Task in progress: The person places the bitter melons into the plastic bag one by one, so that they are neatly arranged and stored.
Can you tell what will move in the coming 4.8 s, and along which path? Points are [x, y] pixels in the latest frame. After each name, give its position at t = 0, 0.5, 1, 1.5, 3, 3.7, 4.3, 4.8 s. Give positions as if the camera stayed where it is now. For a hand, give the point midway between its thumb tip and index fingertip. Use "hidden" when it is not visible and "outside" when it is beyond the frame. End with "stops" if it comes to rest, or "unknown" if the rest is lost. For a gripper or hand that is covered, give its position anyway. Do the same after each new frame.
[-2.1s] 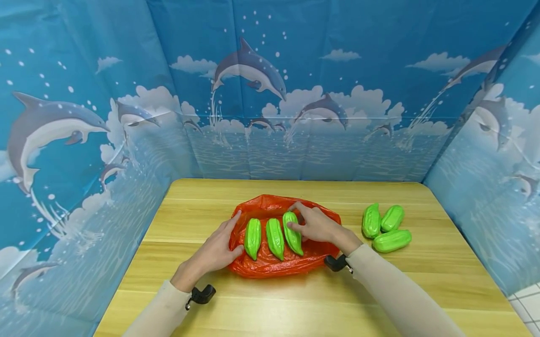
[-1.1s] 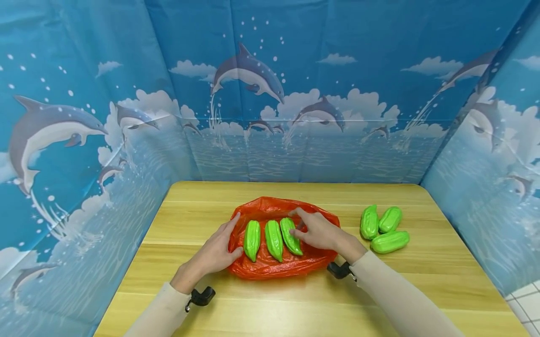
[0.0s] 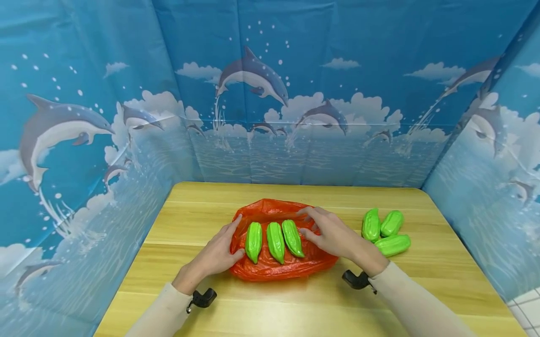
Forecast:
right hand: [306, 223] [314, 220] [323, 219] [332, 218] [354, 219] [368, 222] [368, 228] [365, 231]

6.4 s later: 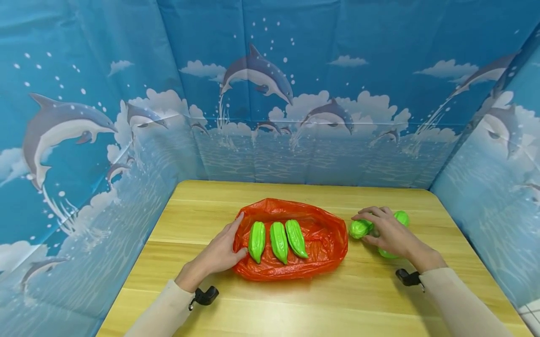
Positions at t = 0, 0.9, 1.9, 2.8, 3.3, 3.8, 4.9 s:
green bitter melon: [361, 228] [362, 221] [362, 215] [352, 211] [343, 214] [328, 216] [292, 227]
right hand: [366, 230] [367, 223] [367, 217] [354, 213] [343, 213] [327, 213] [292, 215]

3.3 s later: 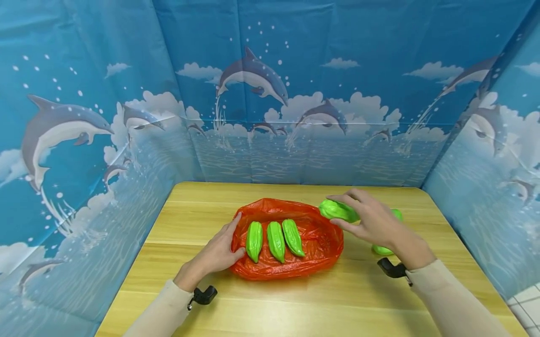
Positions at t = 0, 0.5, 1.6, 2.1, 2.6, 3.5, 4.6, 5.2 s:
green bitter melon: [338, 212] [323, 214] [288, 225] [273, 233] [266, 235] stops
right hand: [339, 211] [323, 211] [289, 213] [275, 216] [272, 220] [272, 221] [299, 210] [328, 200]

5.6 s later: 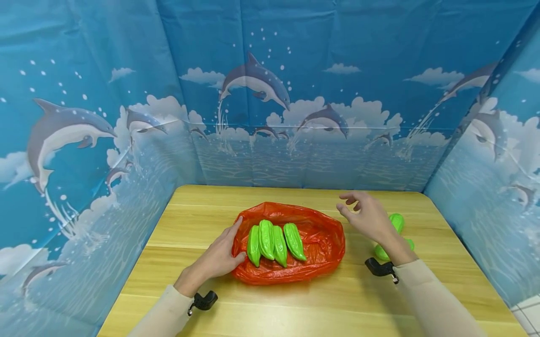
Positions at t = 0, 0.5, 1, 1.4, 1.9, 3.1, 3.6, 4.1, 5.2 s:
green bitter melon: [396, 224] [396, 224] [396, 224] [396, 224] [393, 227] [387, 224] [385, 223] [384, 221] [380, 217]
right hand: [346, 202] [363, 208] [379, 217] [388, 224] [390, 226] [386, 225] [383, 224] [383, 221] [377, 217]

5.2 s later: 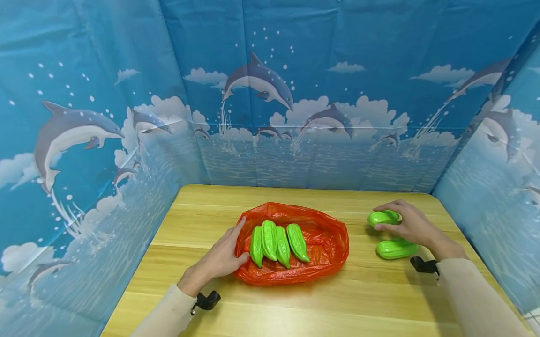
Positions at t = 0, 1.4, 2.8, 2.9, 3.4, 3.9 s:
green bitter melon: [385, 219] [374, 216] [363, 213] [362, 213] [358, 213] [356, 214]
right hand: [382, 219] [373, 218] [366, 215] [365, 215] [361, 214] [357, 215]

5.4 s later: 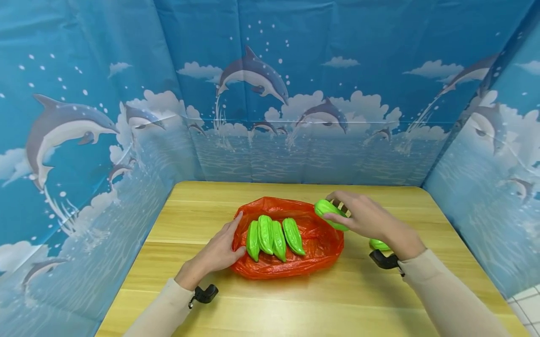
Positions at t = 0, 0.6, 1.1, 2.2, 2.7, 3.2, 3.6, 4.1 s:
green bitter melon: [332, 215] [318, 216] [311, 227] [310, 239] stops
green bitter melon: [381, 244] [381, 244] [381, 244] [381, 244] [381, 244] [381, 244] [381, 244] [388, 234]
right hand: [333, 210] [320, 207] [314, 215] [323, 218] [348, 216] [369, 223] [382, 235] [384, 242]

